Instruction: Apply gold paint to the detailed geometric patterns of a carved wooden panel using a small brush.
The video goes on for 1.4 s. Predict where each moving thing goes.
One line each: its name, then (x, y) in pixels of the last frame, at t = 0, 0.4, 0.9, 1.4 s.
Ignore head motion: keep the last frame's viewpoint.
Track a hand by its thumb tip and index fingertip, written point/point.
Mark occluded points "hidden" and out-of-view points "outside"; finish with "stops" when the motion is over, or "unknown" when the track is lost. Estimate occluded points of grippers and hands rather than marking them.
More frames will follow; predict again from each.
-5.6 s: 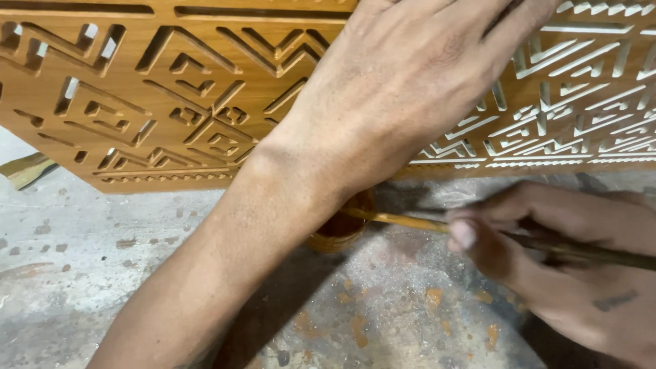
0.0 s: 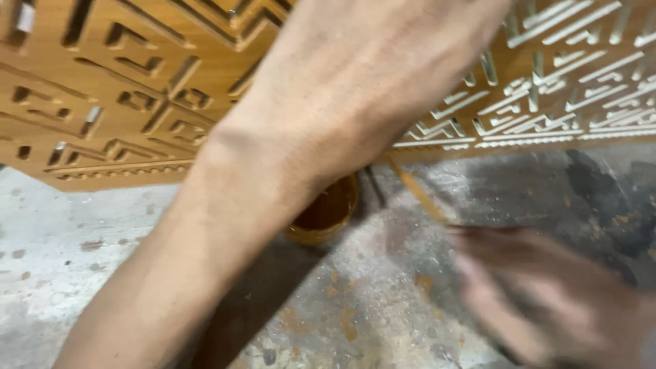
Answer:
thin paintbrush: (474, 256) (469, 258) (491, 192) (512, 210)
right hand: (469, 278)/(463, 246) (422, 255)/(419, 235) (478, 196)/(471, 192) (524, 234)/(514, 215)

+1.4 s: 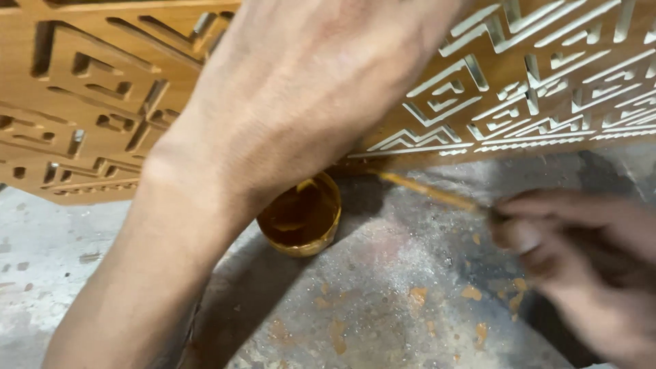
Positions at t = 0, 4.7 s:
thin paintbrush: (502, 218) (506, 242)
right hand: (515, 245)/(505, 224) (545, 232)/(525, 227)

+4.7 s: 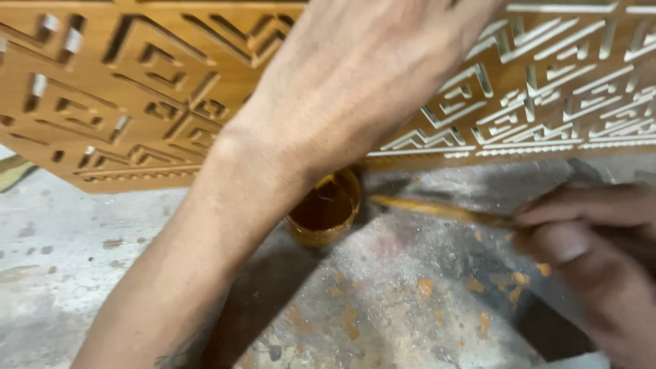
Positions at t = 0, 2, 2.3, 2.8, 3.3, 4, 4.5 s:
thin paintbrush: (518, 224) (552, 256) (542, 241) (525, 243) (520, 237) (506, 238) (520, 234)
right hand: (553, 214)/(535, 212) (525, 239)/(531, 219) (523, 226)/(526, 204) (506, 224)/(506, 197) (499, 224)/(508, 194) (492, 236)/(495, 200) (509, 234)/(517, 209)

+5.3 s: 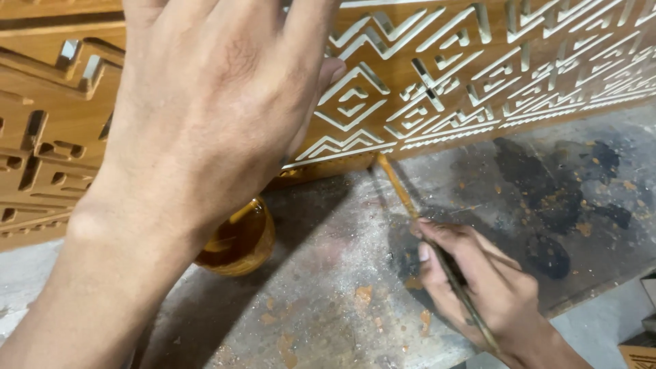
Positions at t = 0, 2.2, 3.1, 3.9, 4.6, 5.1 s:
thin paintbrush: (435, 249) (480, 262) (386, 189) (494, 255) (453, 240) (422, 243)
left hand: (290, 86)/(293, 9) (269, 32)/outside (275, 48)/outside (254, 50)/outside (251, 70)/(297, 19) (254, 65)/outside
right hand: (418, 256)/(422, 232) (488, 282)/(486, 252) (342, 199)/(349, 190) (487, 257)/(483, 230) (438, 231)/(438, 214) (408, 244)/(411, 216)

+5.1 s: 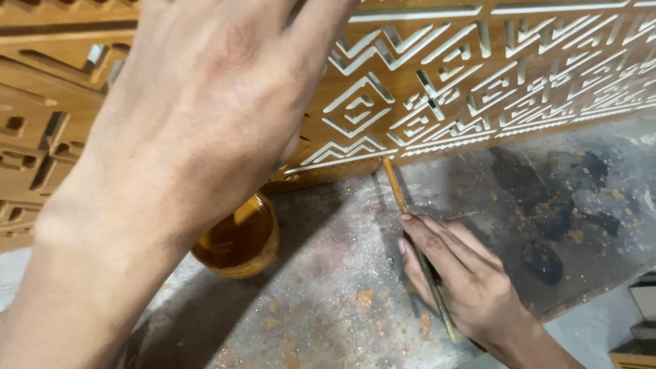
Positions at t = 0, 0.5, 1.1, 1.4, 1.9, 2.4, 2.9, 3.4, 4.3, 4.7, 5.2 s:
thin paintbrush: (417, 246) (426, 248) (445, 257) (440, 251) (444, 260) (433, 247) (429, 249) (446, 245) (434, 249) (428, 257) (425, 258)
left hand: (256, 70)/(314, 5) (250, 68)/outside (256, 78)/(295, 36) (254, 79)/(285, 47) (253, 71)/(290, 51) (259, 75)/(288, 61) (250, 78)/(282, 67) (252, 78)/(288, 60) (248, 77)/(286, 52) (250, 80)/(289, 56) (258, 80)/(287, 60)
right hand: (404, 247)/(407, 219) (408, 245)/(412, 222) (424, 251)/(425, 231) (424, 241)/(424, 221) (425, 255)/(426, 234) (414, 242)/(419, 220) (414, 242)/(414, 218) (435, 243)/(434, 228) (420, 237)/(421, 221) (412, 247)/(417, 221) (414, 251)/(415, 222)

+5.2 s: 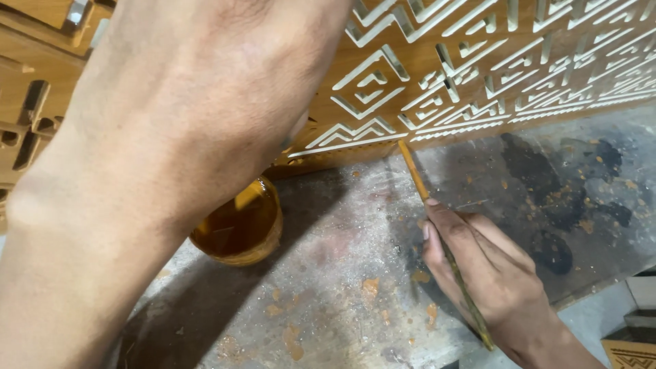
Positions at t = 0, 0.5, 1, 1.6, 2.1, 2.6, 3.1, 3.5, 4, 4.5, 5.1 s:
thin paintbrush: (442, 241) (455, 245) (473, 238) (456, 232) (492, 261) (327, 220) (410, 186) (447, 193) (395, 235) (386, 229) (397, 248)
left hand: (273, 28)/(307, 5) (268, 19)/(303, 5) (258, 26)/(302, 1) (254, 39)/outside outside outside outside outside outside (251, 7)/outside (258, 19)/outside
right hand: (430, 233)/(433, 203) (431, 232)/(436, 218) (453, 223)/(458, 203) (437, 219)/(444, 194) (485, 260)/(476, 236) (264, 236)/(254, 210) (375, 208)/(374, 188) (449, 193)/(442, 180) (395, 239)/(390, 217) (382, 229)/(369, 211) (371, 241)/(367, 216)

